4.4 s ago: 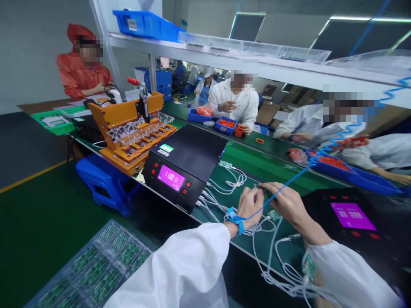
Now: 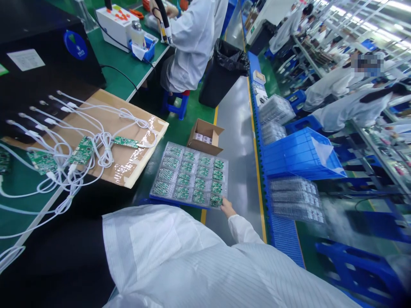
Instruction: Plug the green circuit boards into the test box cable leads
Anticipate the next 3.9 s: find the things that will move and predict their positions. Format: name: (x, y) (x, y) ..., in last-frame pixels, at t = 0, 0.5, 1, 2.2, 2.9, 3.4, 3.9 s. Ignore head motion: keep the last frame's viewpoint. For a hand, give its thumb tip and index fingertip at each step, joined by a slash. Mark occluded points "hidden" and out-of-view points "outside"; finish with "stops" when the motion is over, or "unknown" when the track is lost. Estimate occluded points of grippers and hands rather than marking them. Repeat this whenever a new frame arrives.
right hand: (220, 191)/(220, 194) (221, 198)/(222, 199) (175, 201)/(174, 200) unknown

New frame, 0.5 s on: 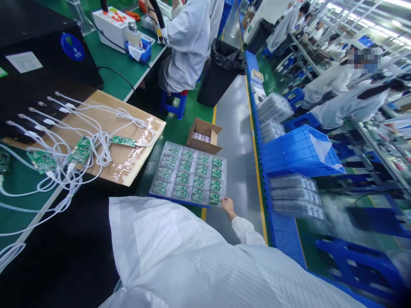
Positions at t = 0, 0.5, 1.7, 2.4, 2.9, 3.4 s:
right hand: (220, 196)/(221, 197) (173, 199)/(173, 198) unknown

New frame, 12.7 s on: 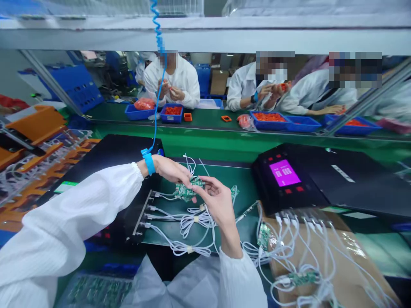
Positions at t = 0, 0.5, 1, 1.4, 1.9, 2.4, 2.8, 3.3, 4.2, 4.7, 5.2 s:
bunch of green circuit boards: (188, 190) (185, 162) (181, 148) stops
white bundled cable lead: (189, 167) (189, 167) (188, 180) (186, 179) stops
left hand: (191, 194)/(193, 194) (190, 162)/(185, 161) (182, 146)/(180, 142) (180, 143)/(177, 134) (182, 146)/(177, 138) (182, 146)/(181, 142) (183, 146)/(181, 141) (184, 148)/(181, 144) (184, 148)/(180, 145) (183, 143)/(179, 145) (183, 142)/(180, 145)
right hand: (191, 186)/(197, 179) (188, 162)/(195, 162) (185, 162)/(187, 158) (188, 158)/(190, 160) (193, 158)/(197, 158) (191, 158)/(194, 160) (191, 157)/(193, 161) (191, 157)/(193, 161) (191, 157)/(193, 160) (203, 157)/(200, 158) (191, 158)/(195, 155)

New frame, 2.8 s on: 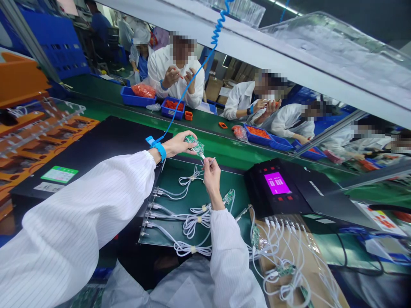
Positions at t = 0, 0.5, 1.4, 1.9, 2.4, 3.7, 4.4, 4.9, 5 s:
bunch of green circuit boards: (195, 145) (196, 147) (196, 148) (197, 147) (197, 147) (199, 156) (204, 157) stops
left hand: (198, 145)/(197, 140) (199, 148)/(198, 143) (200, 148)/(196, 144) (198, 142)/(195, 143) (199, 141)/(196, 144) (200, 155)/(198, 154) stops

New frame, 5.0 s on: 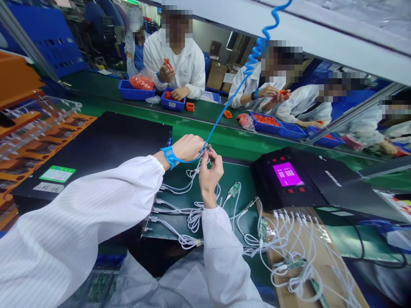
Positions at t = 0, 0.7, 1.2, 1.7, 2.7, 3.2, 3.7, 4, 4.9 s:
bunch of green circuit boards: (206, 150) hidden hidden (209, 151) (191, 146) (203, 148) stops
white bundled cable lead: (195, 216) (195, 216) (195, 216) (195, 216) (195, 216) (203, 211) stops
left hand: (201, 150)/(200, 150) (203, 150)/(200, 150) (202, 150)/(199, 151) (203, 152)/(201, 152) (196, 127)/(192, 129) (203, 136)/(198, 139) (202, 143)/(197, 141) (203, 144)/(199, 144) (199, 155)/(201, 148)
right hand: (207, 154)/(205, 153) (208, 153)/(206, 151) (206, 153)/(206, 151) (208, 153)/(206, 152) (186, 151)/(185, 149) (203, 171)/(208, 162) (209, 171)/(210, 171) (211, 168)/(214, 168) (217, 160)/(216, 158)

